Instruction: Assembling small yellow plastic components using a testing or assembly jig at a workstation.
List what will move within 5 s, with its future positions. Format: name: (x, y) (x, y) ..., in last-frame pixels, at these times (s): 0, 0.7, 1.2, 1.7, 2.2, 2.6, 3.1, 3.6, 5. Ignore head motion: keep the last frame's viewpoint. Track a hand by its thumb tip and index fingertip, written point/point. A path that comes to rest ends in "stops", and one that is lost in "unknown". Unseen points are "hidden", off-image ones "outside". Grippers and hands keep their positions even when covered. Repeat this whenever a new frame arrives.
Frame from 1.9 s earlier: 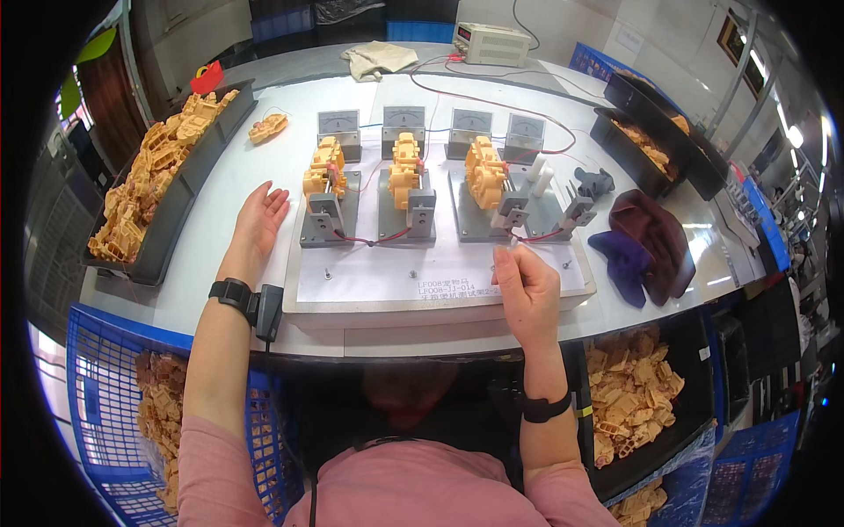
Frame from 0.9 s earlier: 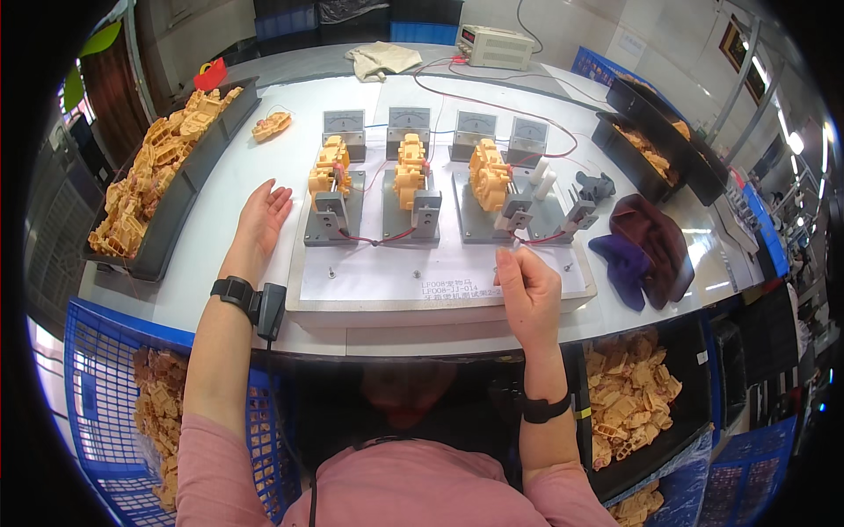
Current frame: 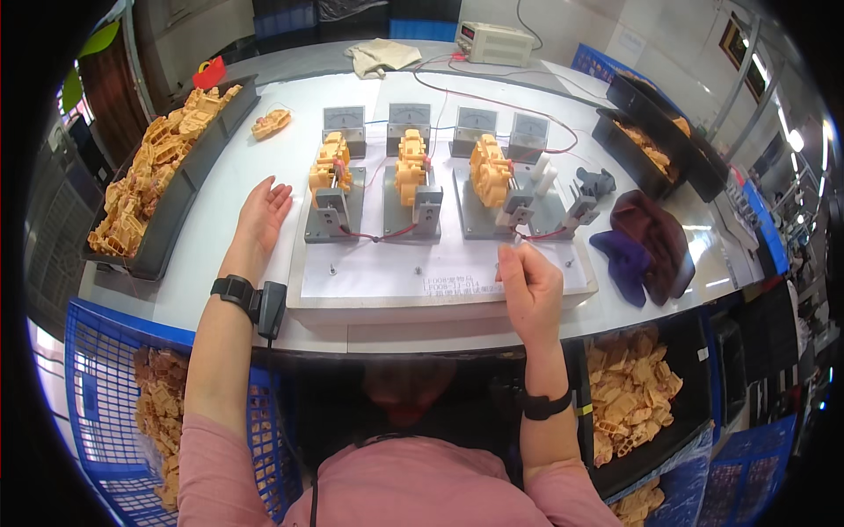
right hand: (500, 250)/(506, 278) (500, 249)/(507, 277) (576, 240)/(578, 234) (569, 259)/(573, 250) (570, 259)/(575, 254) (500, 264)/(506, 257) (498, 264)/(508, 264) (500, 264)/(510, 263) (423, 268)/(429, 265)

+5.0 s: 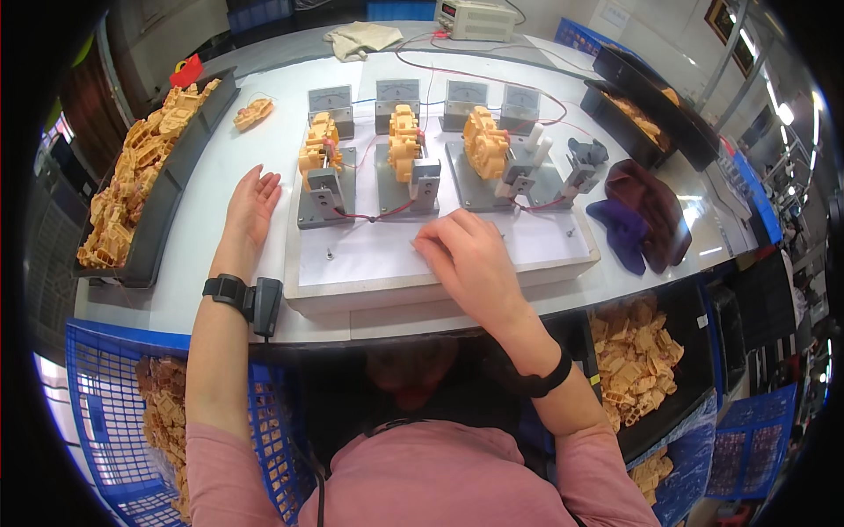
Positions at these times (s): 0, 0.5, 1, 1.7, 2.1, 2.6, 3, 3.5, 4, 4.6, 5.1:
right hand: (423, 246)/(429, 242) (421, 243)/(430, 243) (422, 244)/(429, 243) (424, 244)/(430, 239) (425, 244)/(431, 239) (425, 244)/(430, 240) (423, 246)/(429, 242) (423, 247)/(430, 245) (424, 247)/(429, 244) (423, 250)/(429, 246) (357, 262)/(359, 246)

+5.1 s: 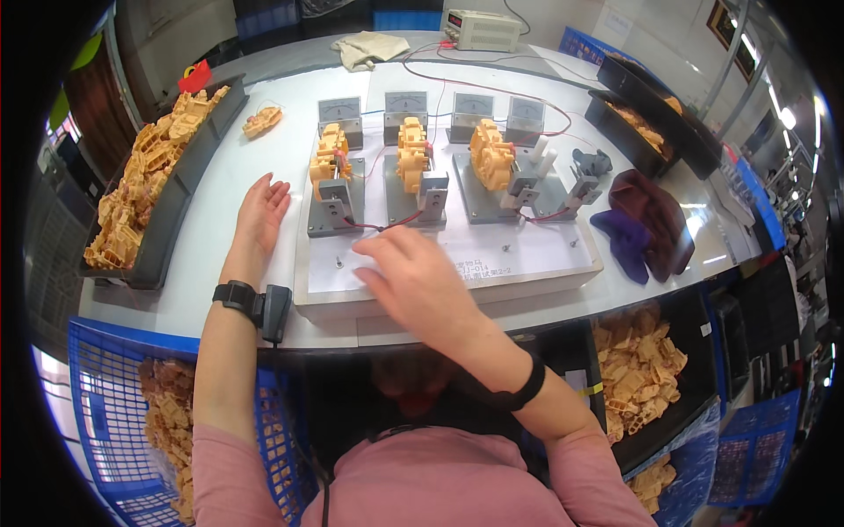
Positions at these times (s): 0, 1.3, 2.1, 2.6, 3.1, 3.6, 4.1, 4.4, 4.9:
right hand: (366, 271)/(367, 255) (349, 270)/(348, 261) (351, 269)/(350, 262) (351, 269)/(349, 263) (349, 269)/(350, 262) (348, 267)/(349, 260) stops

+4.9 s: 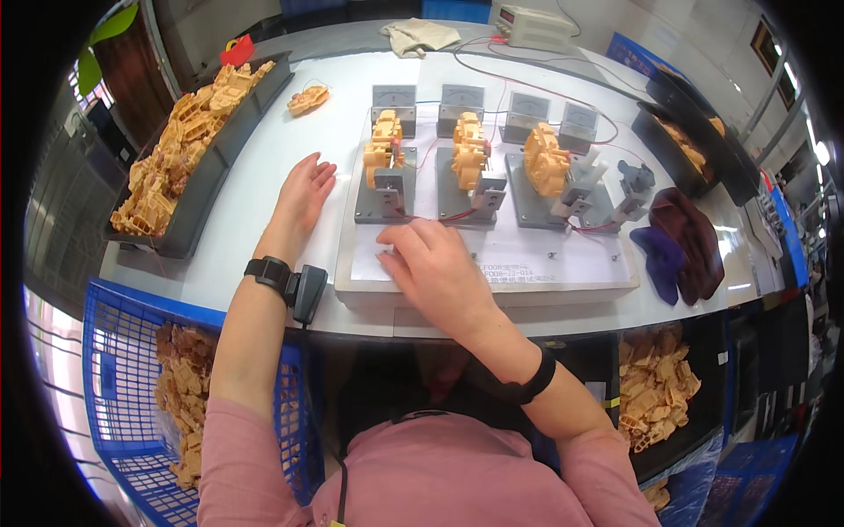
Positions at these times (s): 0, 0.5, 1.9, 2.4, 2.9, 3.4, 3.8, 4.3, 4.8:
yellow plastic gearbox: (384, 145) (384, 145) (384, 145) (384, 145) (384, 145) (384, 145) (382, 141) (389, 135) (397, 30)
left hand: (312, 156)/(318, 154) (341, 230)/(343, 210) (378, 260)/(376, 251) (379, 259)/(376, 252) (369, 256)/(366, 246) (372, 123)/(356, 108) (420, 116)/(382, 110) (415, 139)/(386, 119) (396, 10)/outside
right hand: (389, 256)/(391, 248) (564, 239)/(569, 232) (555, 256)/(561, 253) (557, 253)/(562, 250) (572, 245)/(574, 244) (420, 272)/(428, 238) (379, 246)/(395, 199) (370, 226)/(386, 186) (376, 242)/(388, 199)

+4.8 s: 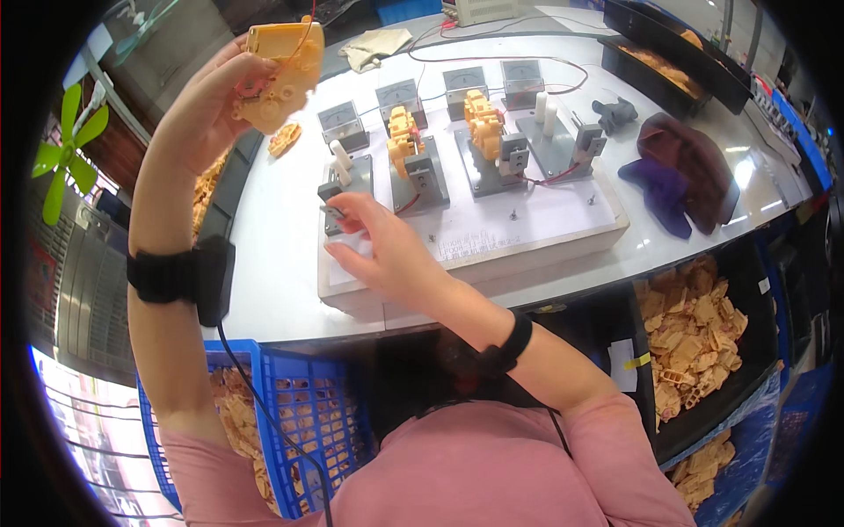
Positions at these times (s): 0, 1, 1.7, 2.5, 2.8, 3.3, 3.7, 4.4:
yellow plastic gearbox: (280, 75) (491, 105) (485, 74) (498, 173) (579, 229) (666, 496) hidden hidden
yellow plastic gearbox: (483, 125) hidden (471, 112) (552, 136) (635, 206) outside hidden hidden
left hand: (269, 61)/(284, 44) (512, 90)/(501, 106) (496, 63)/(468, 81) (500, 220)/(522, 161) (574, 267)/(617, 168) (708, 486)/(757, 409) (711, 455)/(754, 391) (494, 226)/(521, 205)
right hand: (333, 250)/(336, 210) (497, 187)/(514, 167) (494, 185)/(513, 162) (571, 223)/(587, 138) (559, 299)/(642, 225) outside/(687, 496) unknown

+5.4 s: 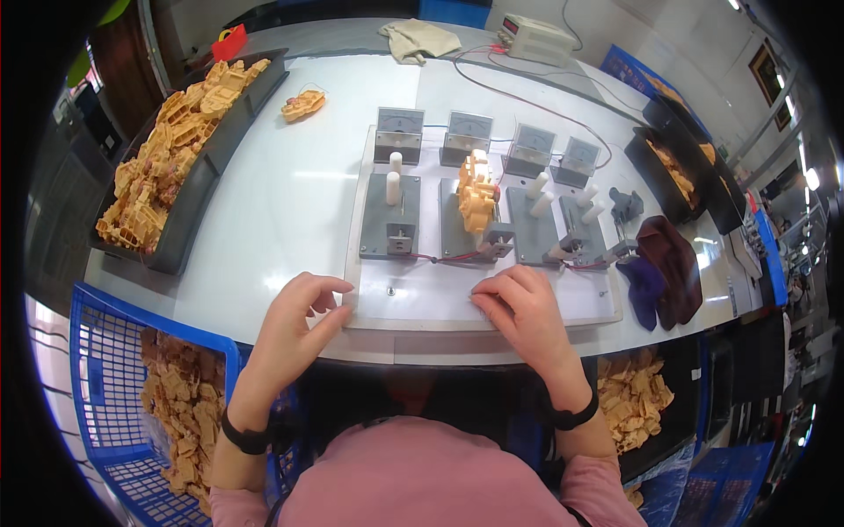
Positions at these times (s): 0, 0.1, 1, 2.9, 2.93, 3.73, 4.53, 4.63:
left hand: (347, 312)/(346, 292) (361, 319)/(359, 297) (383, 303)/(378, 290) stops

